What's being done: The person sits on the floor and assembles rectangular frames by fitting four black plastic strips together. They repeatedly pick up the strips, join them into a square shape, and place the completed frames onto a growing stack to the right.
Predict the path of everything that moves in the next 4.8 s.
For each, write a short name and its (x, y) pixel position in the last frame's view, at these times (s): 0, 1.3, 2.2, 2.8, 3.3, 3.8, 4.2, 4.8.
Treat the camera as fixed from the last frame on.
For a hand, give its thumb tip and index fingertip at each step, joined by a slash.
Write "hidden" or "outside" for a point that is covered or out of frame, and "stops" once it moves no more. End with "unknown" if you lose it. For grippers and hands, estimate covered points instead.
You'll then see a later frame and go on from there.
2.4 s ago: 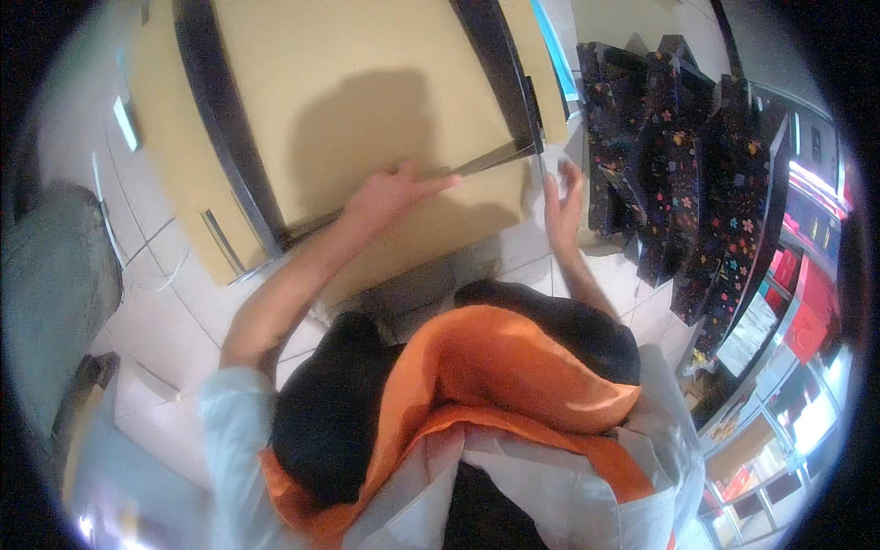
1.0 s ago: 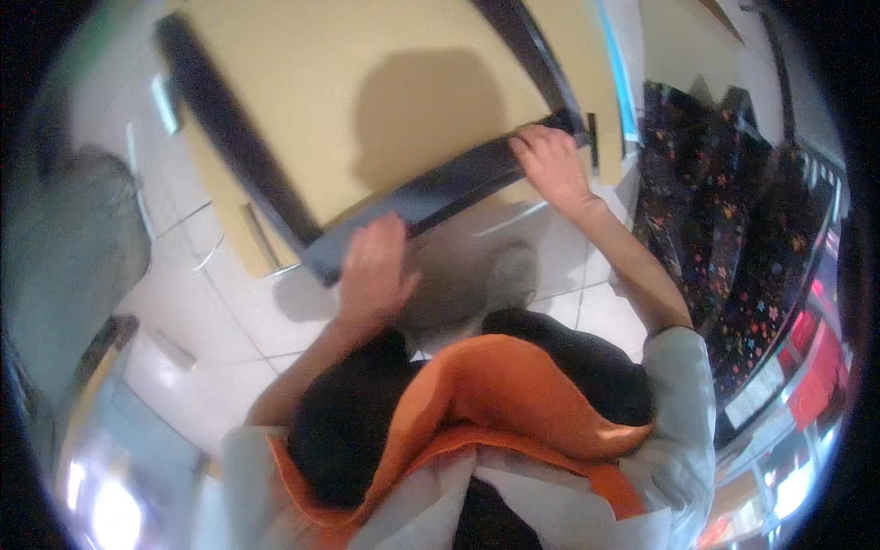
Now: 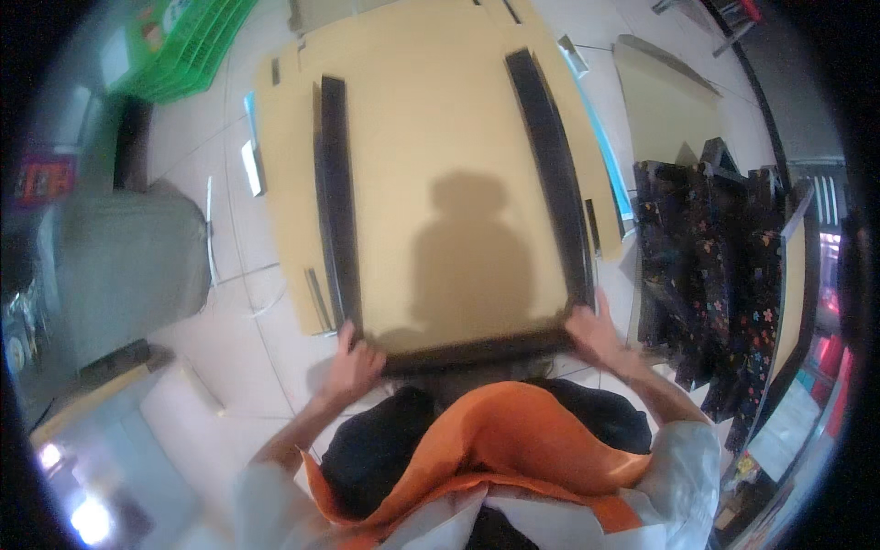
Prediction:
black floral cardboard box tray with brown inside: (447, 227) (470, 250) (460, 258) stops
left hand: (374, 379)/(376, 358) (354, 145)/(354, 145) (368, 167)/(352, 171) (362, 155)/(335, 154) (358, 163)/(335, 158) (341, 168)/(339, 162) (344, 169)/(342, 165) (377, 177)/(377, 164)
right hand: (572, 352)/(572, 327) (559, 147)/(564, 132) (550, 138)/(544, 141) (538, 140)/(568, 117) (543, 135)/(569, 123) (541, 136)/(565, 131) stops

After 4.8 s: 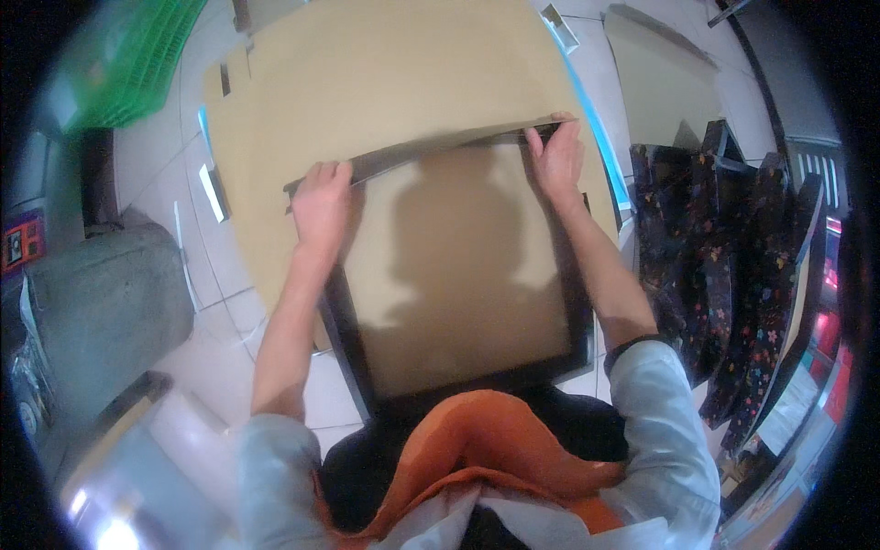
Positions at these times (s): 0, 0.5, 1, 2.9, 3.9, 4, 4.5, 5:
black floral cardboard box tray with brown inside: (451, 272) (453, 270) (459, 267) (446, 271) (557, 136) (691, 111) hidden (829, 375)
left hand: (347, 189)/(344, 176) (388, 191)/(384, 148) (426, 182)/(444, 146) (317, 182)/(310, 175) (339, 288)/(318, 247) (291, 277)/(286, 199) (478, 316)/(494, 277) (369, 286)/(355, 250)
right hand: (528, 131)/(557, 118) (533, 133)/(553, 115) (565, 161)/(560, 124) (535, 133)/(528, 123) (643, 335)/(670, 300) (732, 366)/(759, 343) (772, 449)/(766, 432) (657, 400)/(649, 393)

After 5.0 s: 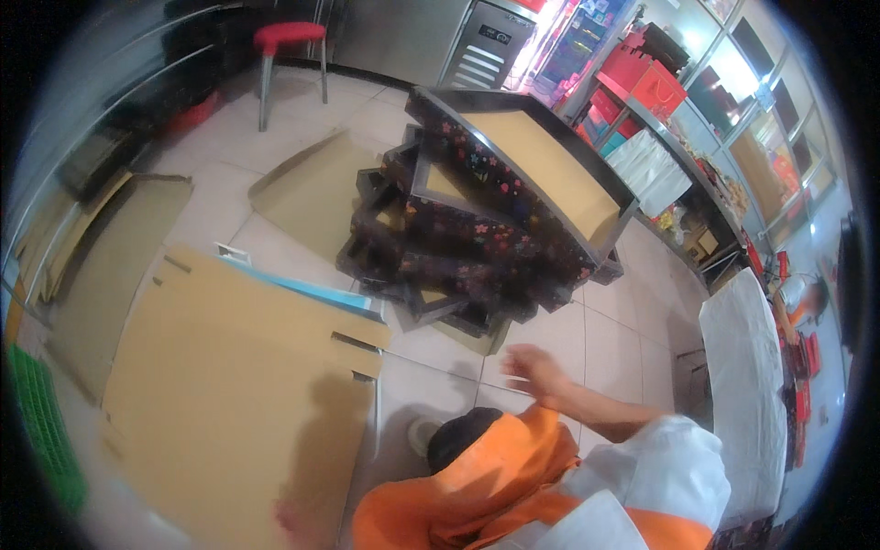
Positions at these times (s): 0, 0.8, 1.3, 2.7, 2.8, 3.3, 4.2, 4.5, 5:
black floral cardboard box tray with brown inside: (234, 399) (246, 417) (250, 406) (265, 399) (263, 401) (262, 404) (248, 408) (268, 429) (285, 429)
left hand: (298, 507)/(274, 496) outside (253, 548)/outside (180, 525)/(197, 522) (184, 533)/(200, 530) (181, 531)/(187, 531) (221, 548)/outside outside (281, 546)/(257, 546)
right hand: (516, 349)/(508, 353) (324, 326)/(325, 310) (335, 304)/(335, 280) (341, 297)/(340, 272) (339, 301)/(338, 275) (339, 301)/(338, 276) (327, 316)/(329, 294) (353, 316)/(357, 307) (373, 361)/(359, 335)

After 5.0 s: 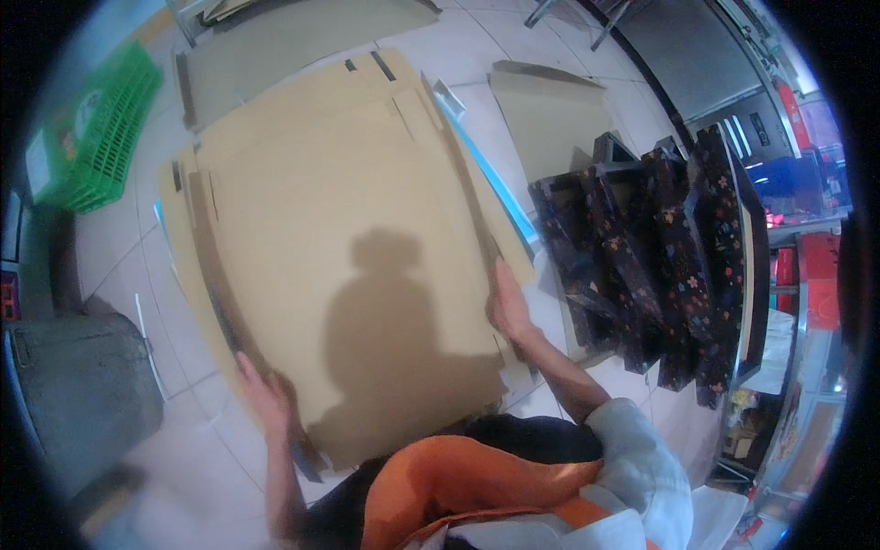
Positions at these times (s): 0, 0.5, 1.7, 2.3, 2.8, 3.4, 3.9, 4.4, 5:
black floral cardboard box tray with brown inside: (355, 275) (362, 277) (368, 302) (371, 293) (369, 294) (357, 281) (357, 261) (353, 274) (354, 270)
left hand: (263, 372)/(241, 356) (269, 356)/(252, 348) (275, 437)/(284, 408) (340, 404)/(342, 397) (410, 372)/(443, 355) (407, 371)/(442, 357) (408, 359)/(431, 343) (378, 410)/(370, 388) (347, 409)/(335, 393)
right hand: (493, 291)/(504, 260) (487, 280)/(493, 256) (541, 326)/(511, 312) (483, 328)/(472, 321) (472, 329)/(463, 324) (532, 351)/(517, 355) (483, 350)/(459, 338) (472, 342)/(457, 327) (481, 315)/(475, 310)

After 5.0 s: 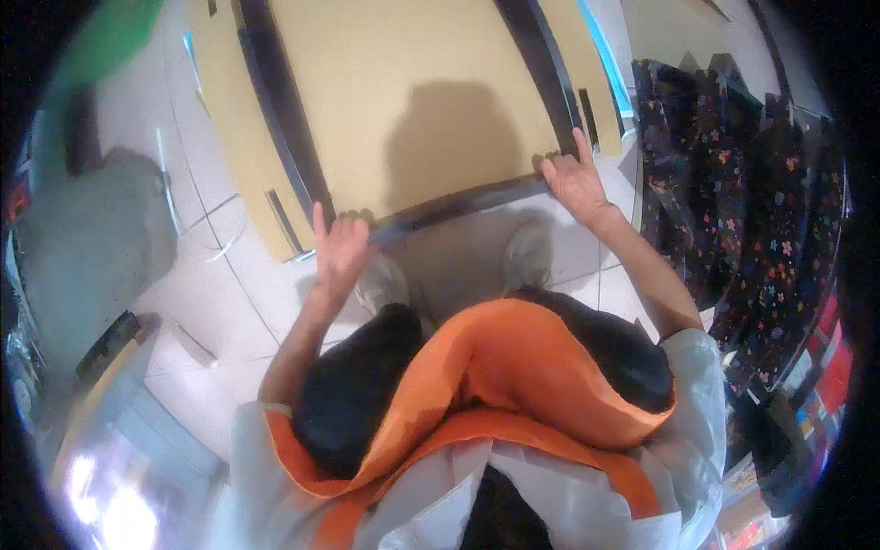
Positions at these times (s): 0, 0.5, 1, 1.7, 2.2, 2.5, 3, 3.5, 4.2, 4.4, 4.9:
black floral cardboard box tray with brown inside: (419, 89) (402, 115) (419, 137) (417, 147) (416, 159) (414, 157) (412, 152) stops
left hand: (378, 244)/(368, 223) (321, 199)/(312, 169) (281, 84)/(261, 83) (277, 74)/(286, 80) (286, 79)/(279, 84) (280, 80)/(259, 84) (267, 89)/(261, 82) (269, 96)/(266, 76) (279, 85)/(273, 76) (276, 81)/(270, 74) (270, 91)/(267, 86)
right hand: (555, 174)/(550, 166) (582, 145)/(591, 118) (510, 22)/(519, 7) (511, 12)/(507, 18) (498, 23)/(510, 29) (497, 16)/outside (504, 20)/(524, 9) stops

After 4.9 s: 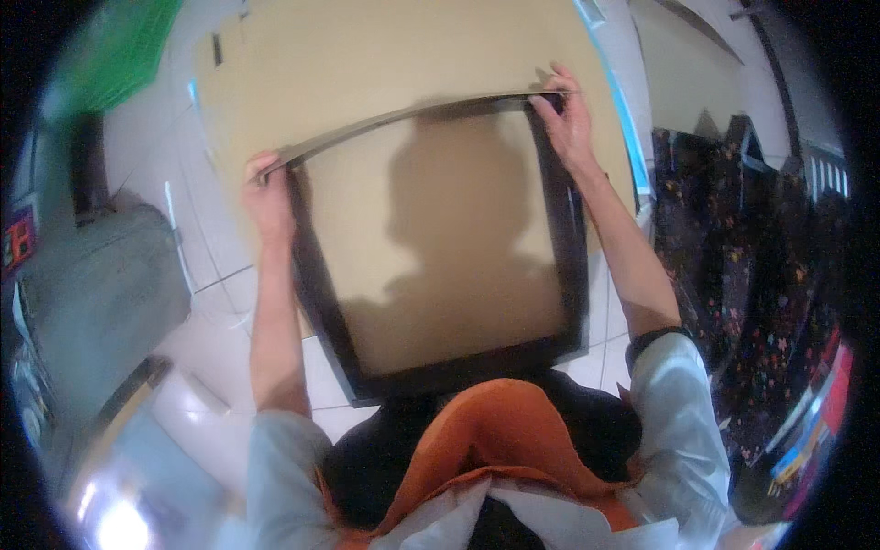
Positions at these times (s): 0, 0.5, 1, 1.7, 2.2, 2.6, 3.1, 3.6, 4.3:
black floral cardboard box tray with brown inside: (433, 241) (439, 260) (439, 255) (439, 251) (434, 252) (435, 246) (470, 190) (773, 191) (812, 337)
left hand: (282, 167)/(279, 162) (316, 188)/(311, 157) (352, 154)/(345, 126) (370, 130)/(375, 120) (290, 157)/(292, 143) (301, 246)/(262, 222) (344, 327)/(349, 319) (259, 290)/(279, 212) (391, 265)/(401, 234)
right hand: (534, 101)/(548, 86) (555, 154)/(540, 107) (532, 128)/(522, 103) (544, 110)/(537, 99) (542, 104)/(534, 84) (558, 187)/(586, 144) (581, 309)/(590, 283) (766, 454)/(794, 414) (751, 477)/(749, 465)

